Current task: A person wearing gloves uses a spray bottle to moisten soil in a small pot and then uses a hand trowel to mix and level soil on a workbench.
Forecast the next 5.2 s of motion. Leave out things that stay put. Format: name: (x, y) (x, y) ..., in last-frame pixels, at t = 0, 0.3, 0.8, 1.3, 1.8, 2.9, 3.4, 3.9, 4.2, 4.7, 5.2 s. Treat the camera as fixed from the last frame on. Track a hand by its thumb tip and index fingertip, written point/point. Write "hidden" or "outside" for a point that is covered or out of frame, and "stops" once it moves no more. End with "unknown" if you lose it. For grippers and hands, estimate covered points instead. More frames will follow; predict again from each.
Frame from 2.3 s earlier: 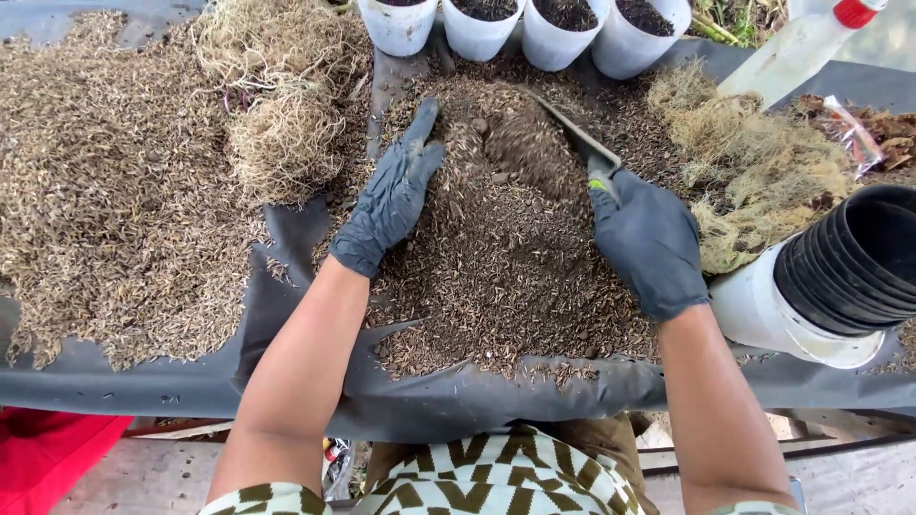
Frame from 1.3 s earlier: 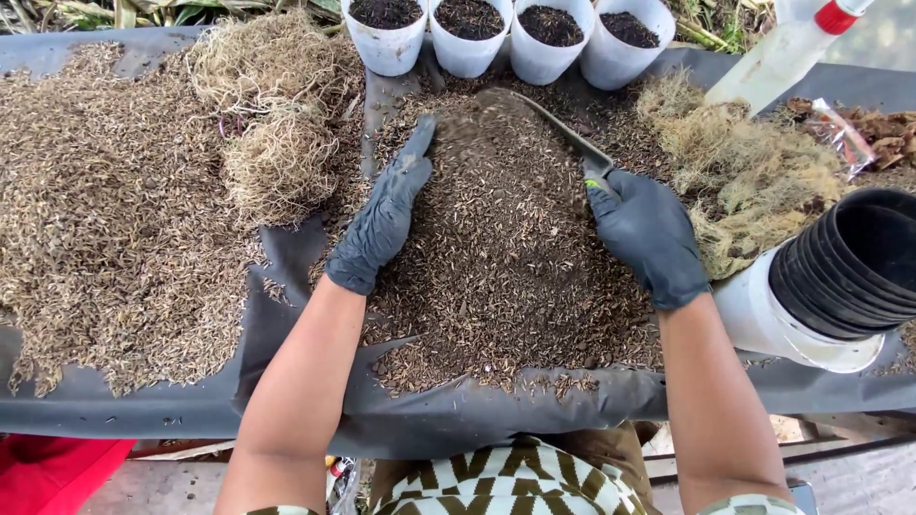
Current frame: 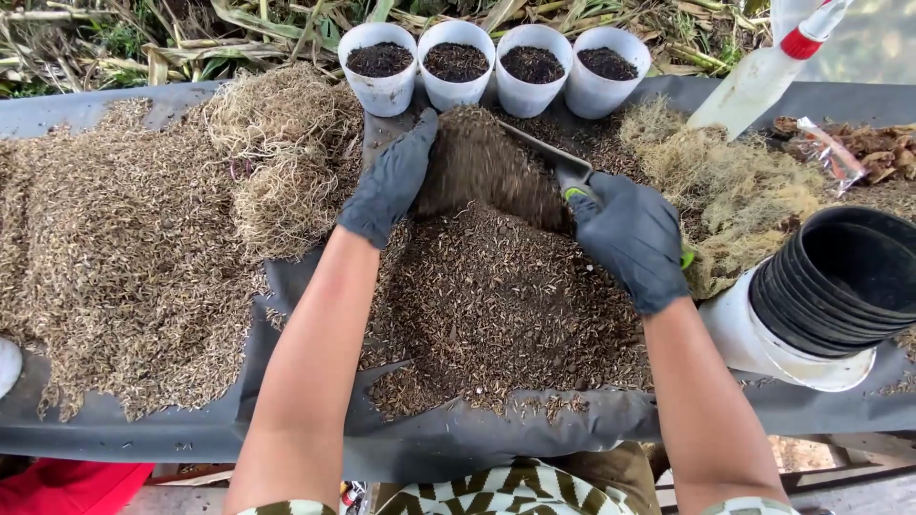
metal hand trowel with green and grey handle: (570, 167) (605, 148) (579, 169) (514, 120) (540, 145) (534, 150) (591, 145) (565, 171) (547, 147) (520, 119) (494, 140)
left hand: (478, 131)/(458, 111) (452, 154)/(432, 134) (447, 166)/(425, 149) (410, 166)/(402, 138) (386, 144)/(370, 106) (399, 178)/(414, 146) (392, 183)/(409, 151) (403, 189)/(426, 157) (396, 175)/(417, 138) (377, 146)/(389, 106) (369, 142)/(386, 131)
right hand: (570, 206)/(575, 201) (608, 174)/(635, 166) (582, 202)/(604, 196) (536, 130)/(546, 122) (554, 172)/(554, 151) (540, 183)/(542, 168) (607, 176)/(620, 161) (567, 215)/(580, 216) (555, 193)/(565, 180) (531, 142)/(538, 123) (508, 155)/(504, 142)

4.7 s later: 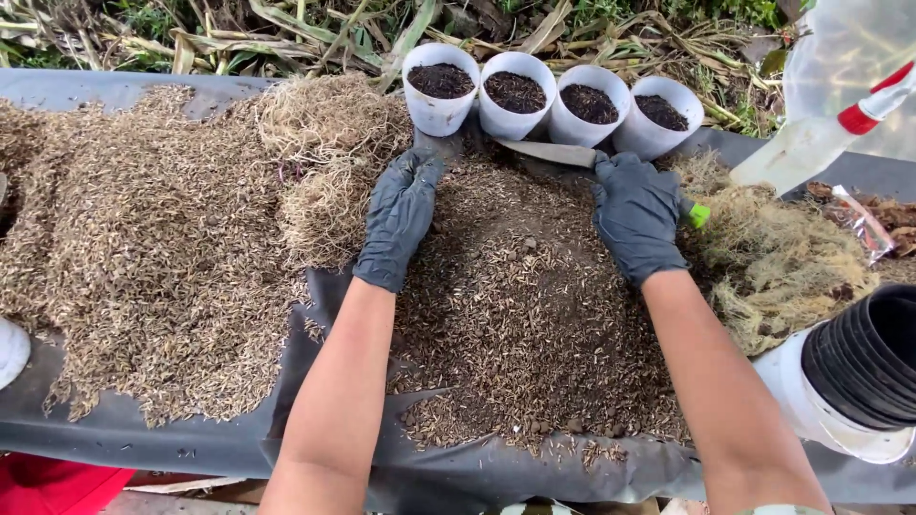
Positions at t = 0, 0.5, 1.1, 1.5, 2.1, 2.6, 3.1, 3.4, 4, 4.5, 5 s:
metal hand trowel with green and grey handle: (581, 157) (563, 177) (653, 305) (670, 366) (687, 478) (613, 413) (616, 359) (617, 328) (687, 346) (736, 391) (658, 307)
left hand: (445, 169)/(457, 130) (443, 166)/(450, 154) (461, 176)/(473, 155) (492, 191)/(481, 178) (488, 198)/(472, 178) (471, 204)/(475, 183) (453, 215)/(481, 186) (458, 215)/(485, 185) (456, 201)/(495, 177) (462, 204)/(482, 183) (447, 215)/(478, 184)
right hand: (590, 181)/(598, 163) (576, 194)/(572, 180) (662, 330)/(692, 321) (684, 390)/(689, 362) (737, 513)/(717, 473) (631, 441)/(636, 405) (670, 383)/(640, 334) (660, 348)/(637, 302) (711, 387)/(722, 339) (751, 425)/(768, 438) (672, 337)/(667, 318)

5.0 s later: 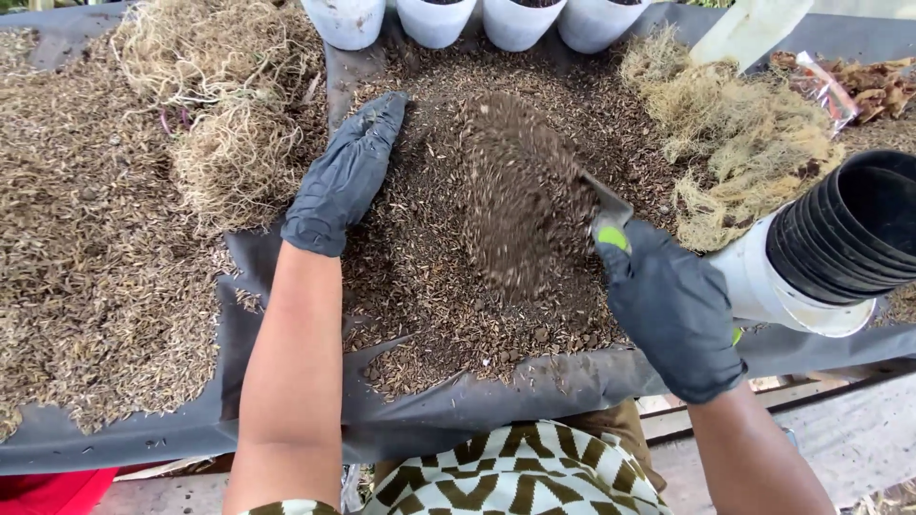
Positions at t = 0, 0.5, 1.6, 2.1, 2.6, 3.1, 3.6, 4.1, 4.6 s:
metal hand trowel with green and grey handle: (610, 215) (681, 202) (666, 223) (593, 262) (431, 316) (524, 233) (634, 292) (629, 303) (680, 335)
left hand: (370, 146)/(400, 102) (386, 121)/(387, 93) (371, 132)/(379, 83) (313, 88)/(293, 71) (372, 144)/(368, 155) (391, 102)/(411, 64) (384, 287)/(301, 243) (488, 269)/(374, 184) (499, 117)/(414, 40)
right hand: (625, 245)/(620, 225) (674, 233)/(718, 223) (677, 266)/(707, 236) (633, 286)/(573, 287) (466, 341)/(466, 347) (552, 277)/(529, 277) (651, 342)/(660, 286) (675, 348)/(674, 292) (769, 385)/(710, 313)

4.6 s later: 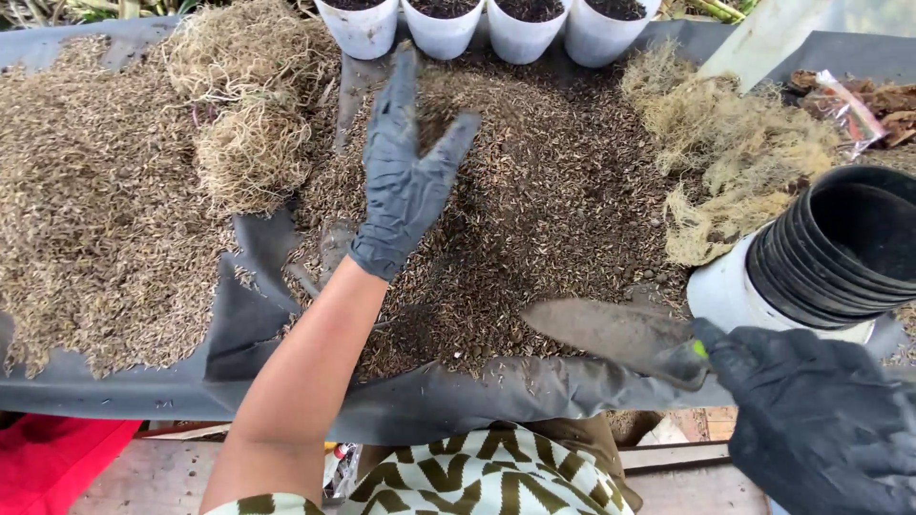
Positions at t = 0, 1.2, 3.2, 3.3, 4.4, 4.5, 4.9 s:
metal hand trowel with green and grey handle: (664, 348) (638, 237) (639, 109) (650, 144) (572, 154) (570, 147) (622, 101)
left hand: (477, 116)/(402, 44) (411, 111)/(387, 79) (416, 118)/(404, 89) (413, 119)/(378, 90) (422, 104)/(427, 90) (417, 99)/(421, 76) (404, 99)/(383, 62)
right hand: (757, 409)/(694, 326) (677, 253)/(669, 242) (679, 111)/(717, 148) (709, 160)/(720, 175) (577, 197)/(569, 182) (564, 185)/(570, 183) (634, 138)/(653, 123)

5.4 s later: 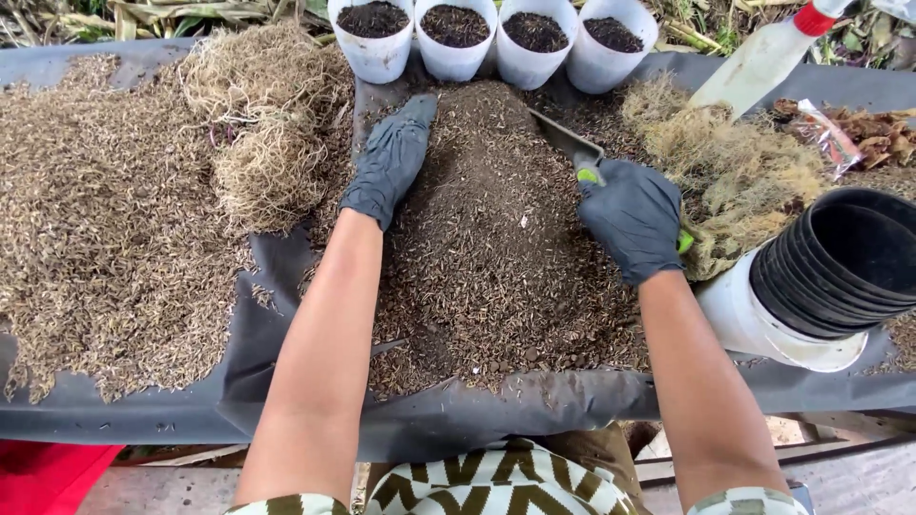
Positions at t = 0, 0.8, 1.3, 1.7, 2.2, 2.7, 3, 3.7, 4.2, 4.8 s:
metal hand trowel with green and grey handle: (585, 157) (578, 94) (557, 133) (605, 124) (637, 238) (593, 383) (564, 386) (633, 250) (722, 386) (595, 339)
left hand: (423, 111)/(421, 87) (409, 79)/(374, 58) (441, 71)/(418, 44) (396, 105)/(382, 63) (455, 164)/(453, 126) (418, 168)/(427, 136) (396, 144)/(430, 134) (365, 132)/(417, 129) (370, 135)/(424, 130) (373, 136)/(423, 129)
right hand: (598, 186)/(585, 181) (594, 127)/(598, 105) (547, 144)/(570, 174) (618, 150)/(632, 163) (632, 274)/(666, 236) (620, 384)/(603, 358) (607, 388)/(573, 360) (625, 273)/(657, 247) (803, 425)/(729, 384) (583, 399)/(592, 304)

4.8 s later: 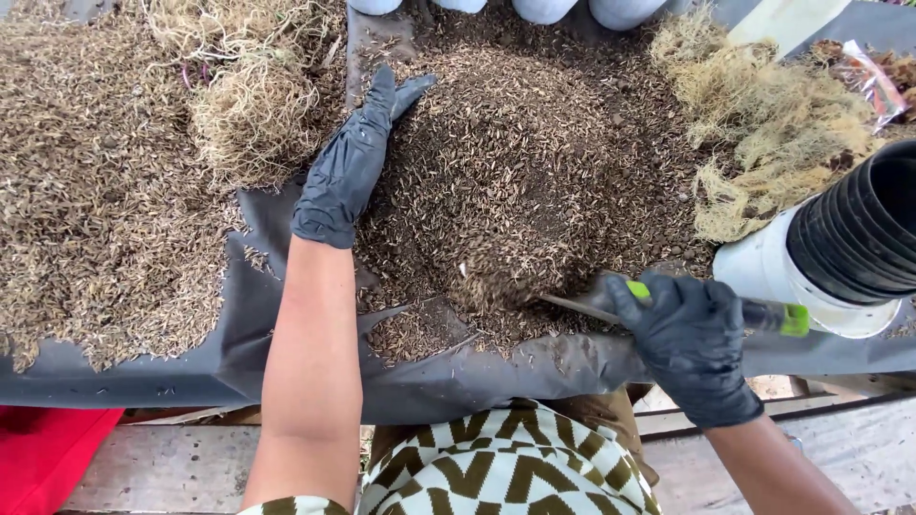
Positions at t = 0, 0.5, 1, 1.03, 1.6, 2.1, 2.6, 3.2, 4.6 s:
metal hand trowel with green and grey handle: (613, 303) (582, 200) (595, 285) (577, 305) (547, 208) (699, 251) (645, 238) (662, 166) (632, 130)
left hand: (380, 71)/(434, 68) (381, 66)/(436, 66) (359, 65)/(425, 62) (351, 65)/(420, 64) (334, 56)/(381, 30) (381, 128)/(383, 88) (432, 125)/(428, 83) (428, 95)/(408, 57) (437, 117)/(422, 78)
right hand: (597, 364)/(611, 266) (630, 215)/(593, 169) (585, 298)/(592, 271) (570, 312)/(579, 286) (575, 228)/(577, 213) (672, 289)/(672, 247) (616, 257)/(609, 249) (628, 216)/(674, 146) (619, 162)/(628, 151)

